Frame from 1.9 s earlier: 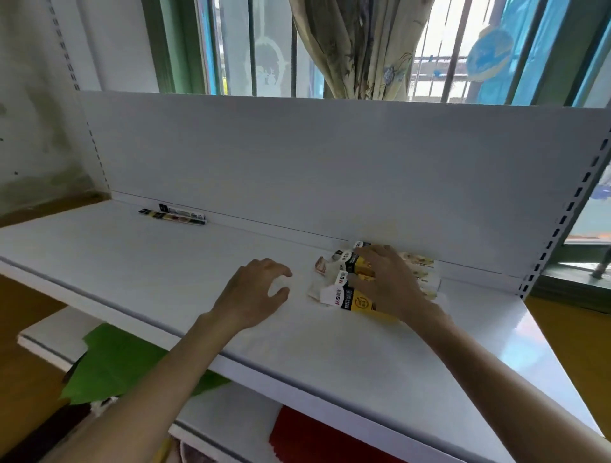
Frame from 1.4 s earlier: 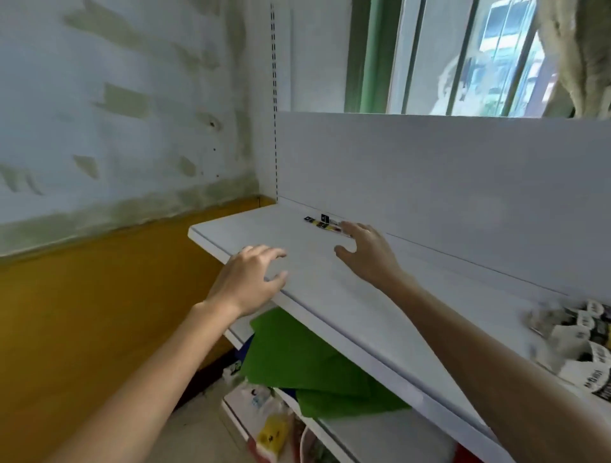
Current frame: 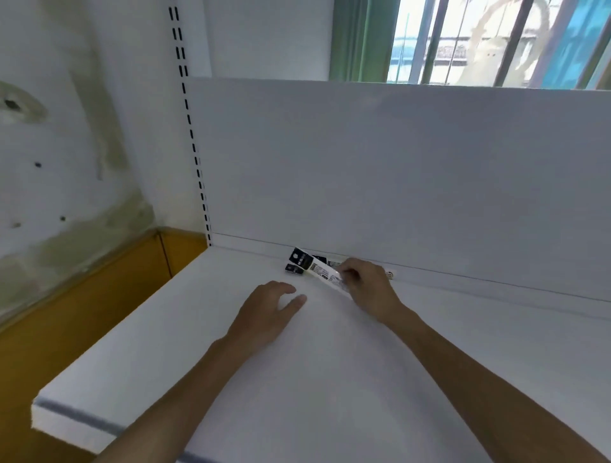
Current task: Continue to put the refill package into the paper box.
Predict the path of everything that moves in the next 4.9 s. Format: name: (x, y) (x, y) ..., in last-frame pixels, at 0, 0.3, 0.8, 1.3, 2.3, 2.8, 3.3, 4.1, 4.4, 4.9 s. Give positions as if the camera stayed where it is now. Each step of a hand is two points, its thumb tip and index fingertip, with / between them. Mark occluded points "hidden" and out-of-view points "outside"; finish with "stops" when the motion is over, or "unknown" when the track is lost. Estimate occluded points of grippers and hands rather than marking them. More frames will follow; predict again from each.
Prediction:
slim pen refill package: (323, 271) (283, 286) (263, 282) (267, 290) (259, 282) (313, 281) (482, 311) outside outside outside
slim pen refill package: (299, 270) (320, 274) (313, 260) (274, 271) (267, 271) (315, 280) (488, 314) outside outside outside
slim pen refill package: (338, 264) (338, 264) (338, 264) (349, 265) (343, 259) (314, 282) (497, 320) outside outside outside
left hand: (303, 292)/(300, 287) (273, 263)/(284, 271) (250, 257)/(258, 251) (257, 259)/(263, 253) (252, 254)/(258, 247) (312, 252)/(313, 255) (534, 321)/(530, 326) outside outside outside
right hand: (349, 272)/(339, 273) (305, 275)/(295, 274) (326, 266)/(320, 273) (319, 264)/(318, 257) (357, 272)/(354, 268) (306, 286)/(311, 275) (529, 365)/(522, 377) outside outside outside

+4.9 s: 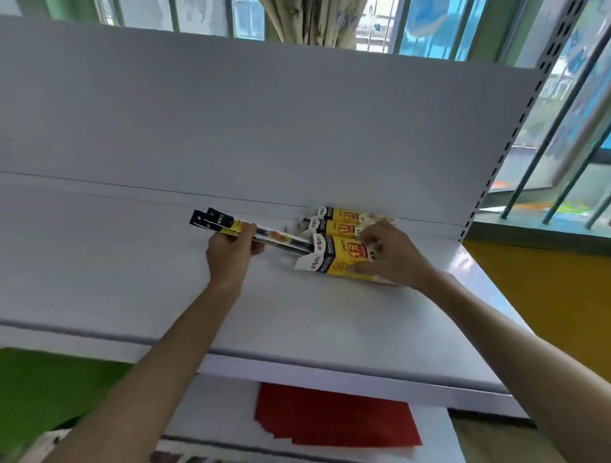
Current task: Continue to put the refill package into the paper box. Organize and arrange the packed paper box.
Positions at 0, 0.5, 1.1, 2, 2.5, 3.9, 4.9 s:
slim pen refill package: (253, 236) (280, 173) hidden hidden hidden hidden hidden
slim pen refill package: (257, 235) (285, 170) hidden hidden hidden hidden hidden
slim pen refill package: (265, 232) (297, 174) hidden hidden hidden hidden hidden
yellow and white paper box: (353, 259) (339, 233) (341, 228) (372, 244) (367, 245) (372, 244) (352, 263)
left hand: (250, 225)/(253, 228) (338, 163)/(301, 193) (363, 196)/(335, 156) (386, 217)/(370, 173) (371, 273)/(365, 249) (376, 270)/(364, 244) (330, 251)/(296, 229)
right hand: (349, 271)/(357, 239) (339, 246)/(363, 222) (345, 225)/(364, 204) (404, 142)/(406, 148) (410, 175)/(387, 155) (385, 209)/(379, 188) (382, 266)/(384, 240)

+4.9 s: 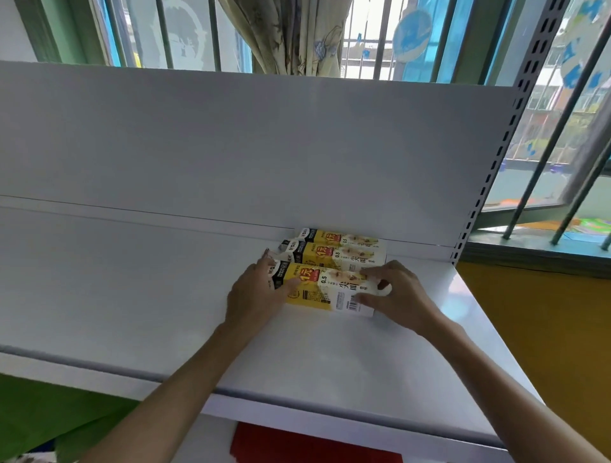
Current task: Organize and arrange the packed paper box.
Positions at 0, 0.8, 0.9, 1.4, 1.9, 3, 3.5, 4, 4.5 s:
yellow and white paper box: (334, 255) (328, 254) (329, 249) (261, 263) (284, 285) (282, 277) stops
left hand: (300, 275)/(271, 253) (269, 250)/(272, 250) (263, 243)/(263, 239) (280, 233)/(258, 215) (310, 266)/(284, 238) (305, 252)/(276, 210) (297, 255)/(260, 213) (297, 258)/(282, 241) (297, 257)/(282, 240)
right hand: (355, 293)/(360, 265) (332, 263)/(334, 247) (330, 256)/(335, 241) (269, 259)/(282, 239) (291, 233)/(294, 225) (303, 213)/(290, 211) (293, 212)/(275, 203) (284, 204)/(274, 197) (284, 212)/(269, 205)

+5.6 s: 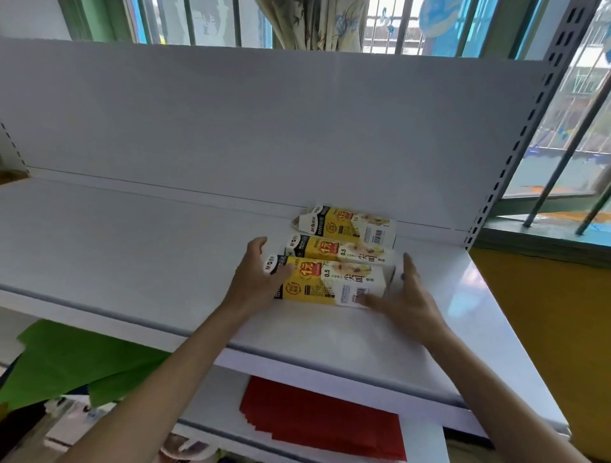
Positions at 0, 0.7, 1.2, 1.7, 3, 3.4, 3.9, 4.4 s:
yellow and white paper box: (341, 251) (339, 230) (334, 226) stops
yellow and white paper box: (327, 282) (338, 260) (336, 252) stops
yellow and white paper box: (350, 225) (350, 225) (350, 225) (346, 207) (299, 244) (298, 244) (295, 238) (294, 241)
left hand: (293, 262)/(267, 235) (316, 243)/(302, 220) (309, 226)/(293, 210) (307, 222)/(311, 213) (314, 222)/(278, 165) (306, 223)/(296, 179) (310, 217)/(291, 173) (301, 233)/(294, 210)
right hand: (362, 299)/(388, 260) (367, 276)/(373, 251) (378, 228)/(377, 227) (356, 224)/(361, 215) (315, 202)/(307, 171) (316, 191)/(304, 178) (306, 173)/(305, 146) (308, 164)/(295, 157)

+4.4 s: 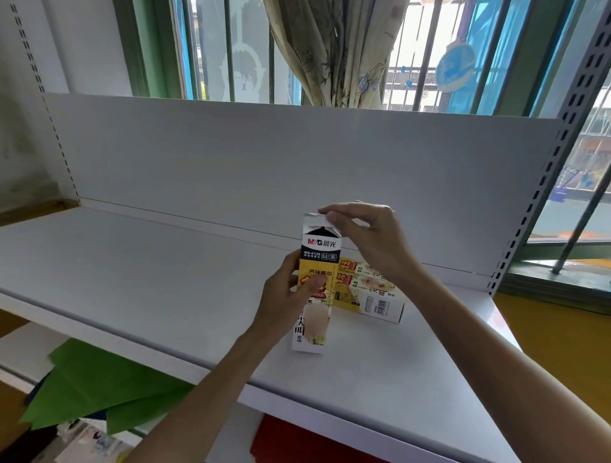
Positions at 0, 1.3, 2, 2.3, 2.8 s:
yellow and white paper box: (357, 296) (357, 296) (357, 296) (357, 296) (353, 277)
yellow and white paper box: (316, 285) (312, 291) (312, 287) (339, 320) (350, 303)
left hand: (321, 274)/(315, 251) (318, 273)/(310, 253) (290, 261)/(269, 268) (312, 294)/(285, 268) (332, 279)/(318, 253)
right hand: (329, 212)/(318, 205) (315, 227)/(314, 232) (325, 321)/(350, 273) (352, 344)/(387, 277) (370, 330)/(380, 287)

